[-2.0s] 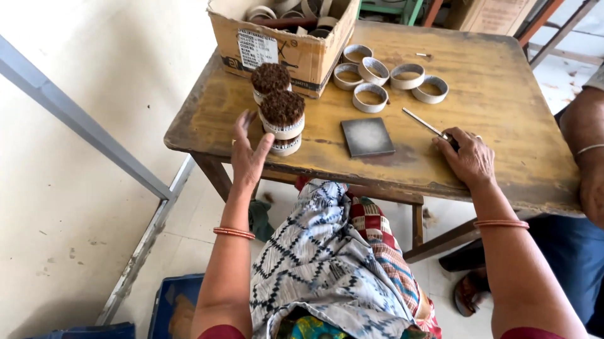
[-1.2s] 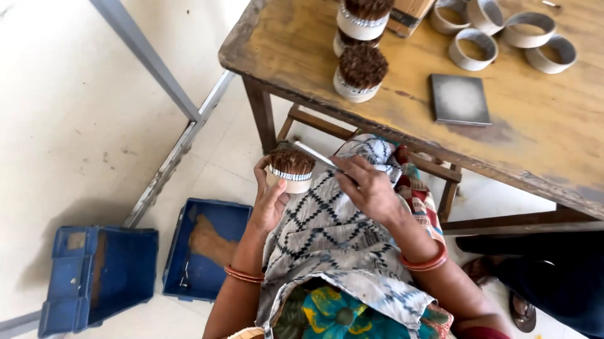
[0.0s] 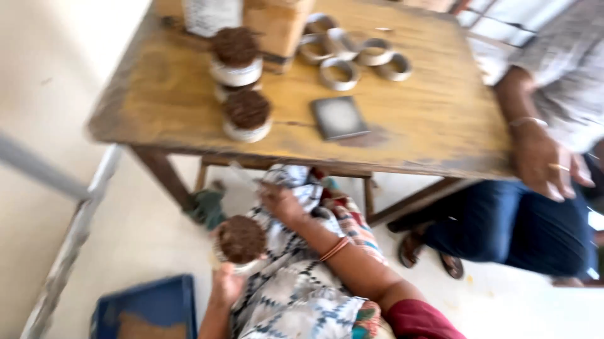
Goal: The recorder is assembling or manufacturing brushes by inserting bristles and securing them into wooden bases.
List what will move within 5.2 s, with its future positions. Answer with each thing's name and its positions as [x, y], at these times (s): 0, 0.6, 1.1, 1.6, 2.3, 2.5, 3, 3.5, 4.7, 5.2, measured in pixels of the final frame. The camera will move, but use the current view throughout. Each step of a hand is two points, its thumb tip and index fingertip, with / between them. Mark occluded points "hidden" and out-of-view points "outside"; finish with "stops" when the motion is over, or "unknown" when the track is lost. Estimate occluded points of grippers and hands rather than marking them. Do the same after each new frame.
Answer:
paper-wrapped brown bristle bundle: [241, 243] [241, 230] [241, 216] [207, 230] [199, 236] [253, 238] [202, 233] [201, 234] [207, 233] [207, 227]
metal comb: [247, 177] [239, 222] [246, 193] [230, 230] [219, 222] [251, 184] [219, 229] [214, 222] [218, 217] [224, 230]
right hand: [258, 196]/[257, 181] [264, 226]/[247, 214] [269, 208]/[261, 192] [257, 233]/[239, 221] [240, 227]/[229, 211] [260, 208]/[257, 190] [244, 233]/[227, 216] [239, 222]/[227, 207] [235, 225]/[219, 206] [250, 228]/[235, 209]

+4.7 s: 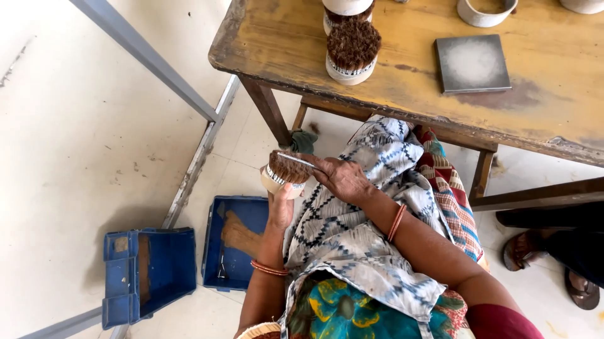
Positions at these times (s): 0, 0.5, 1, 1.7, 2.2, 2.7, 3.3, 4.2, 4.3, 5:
paper-wrapped brown bristle bundle: [286, 172] [286, 167] [282, 172] [279, 162] [288, 169] [287, 165] [283, 171] [281, 168] [280, 168] [291, 163]
metal comb: [297, 160] [299, 174] [295, 166] [311, 162] [297, 156] [304, 170] [293, 160] [296, 165] [295, 164] [314, 169]
left hand: [288, 186]/[278, 165] [287, 178]/[280, 155] [286, 182]/[273, 162] [288, 177]/[284, 159] [292, 187]/[285, 161] [285, 178]/[284, 155] [286, 183]/[274, 163] [280, 178]/[274, 158] [279, 179]/[272, 160] [285, 171]/[294, 159]
right hand: [311, 171]/[300, 150] [324, 177]/[313, 156] [311, 179]/[300, 156] [330, 172]/[321, 147] [314, 167]/[307, 146] [324, 176]/[315, 152] [310, 172]/[305, 156] [312, 176]/[313, 162] [311, 176]/[313, 165] [331, 172]/[334, 163]

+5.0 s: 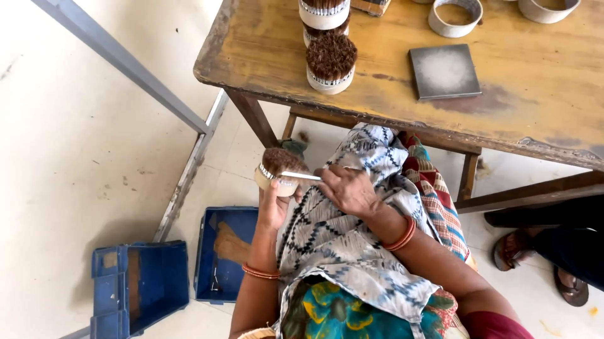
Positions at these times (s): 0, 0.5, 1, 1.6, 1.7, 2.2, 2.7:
paper-wrapped brown bristle bundle: [280, 171] [274, 178] [291, 178] [277, 177] [280, 179] [310, 182] [433, 59]
metal comb: [302, 176] [288, 175] [313, 147] [291, 173] [291, 169] [377, 146] [423, 164]
left hand: [275, 180]/[283, 167] [273, 189]/[264, 169] [287, 201]/[297, 171] [275, 188]/[267, 167] [275, 192]/[270, 171] [309, 195]/[303, 164] [472, 86]/[438, 40]
right hand: [319, 178]/[322, 170] [303, 185]/[305, 173] [327, 160]/[332, 164] [306, 183]/[307, 171] [303, 178]/[305, 168] [378, 162]/[371, 176] [425, 173]/[414, 184]

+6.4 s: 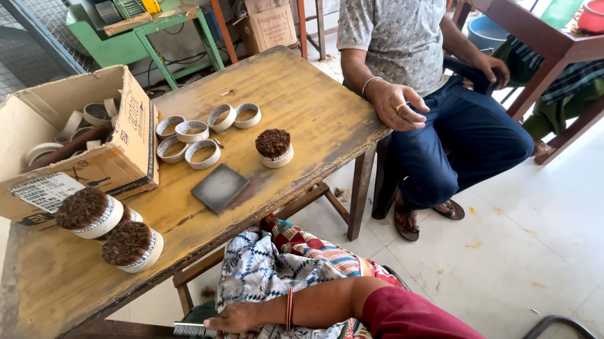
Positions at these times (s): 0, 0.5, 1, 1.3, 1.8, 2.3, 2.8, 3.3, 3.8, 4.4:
paper-wrapped brown bristle bundle: [133, 247] [133, 247] [133, 247] [133, 247] [134, 299] outside outside outside outside outside
metal comb: [194, 330] [195, 331] [198, 330] [199, 329] [196, 324] outside outside outside outside outside
right hand: [207, 318]/outside [208, 325]/[224, 338] [210, 325]/outside [212, 324]/outside [208, 322]/[216, 336] outside outside outside outside [187, 335]/[163, 328]

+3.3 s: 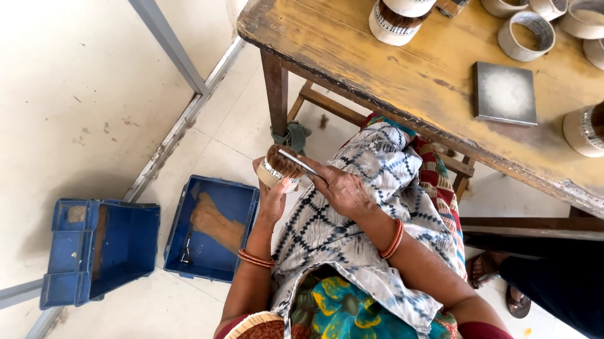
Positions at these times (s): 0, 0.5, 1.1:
paper-wrapped brown bristle bundle: [280, 168] [283, 160] [292, 171]
metal comb: [297, 162] [315, 162] [303, 155]
left hand: [285, 180]/[272, 158] [287, 172]/[285, 158] [300, 193]/[288, 162]
right hand: [311, 178]/[301, 154] [330, 175]/[325, 153] [327, 165]/[320, 140]

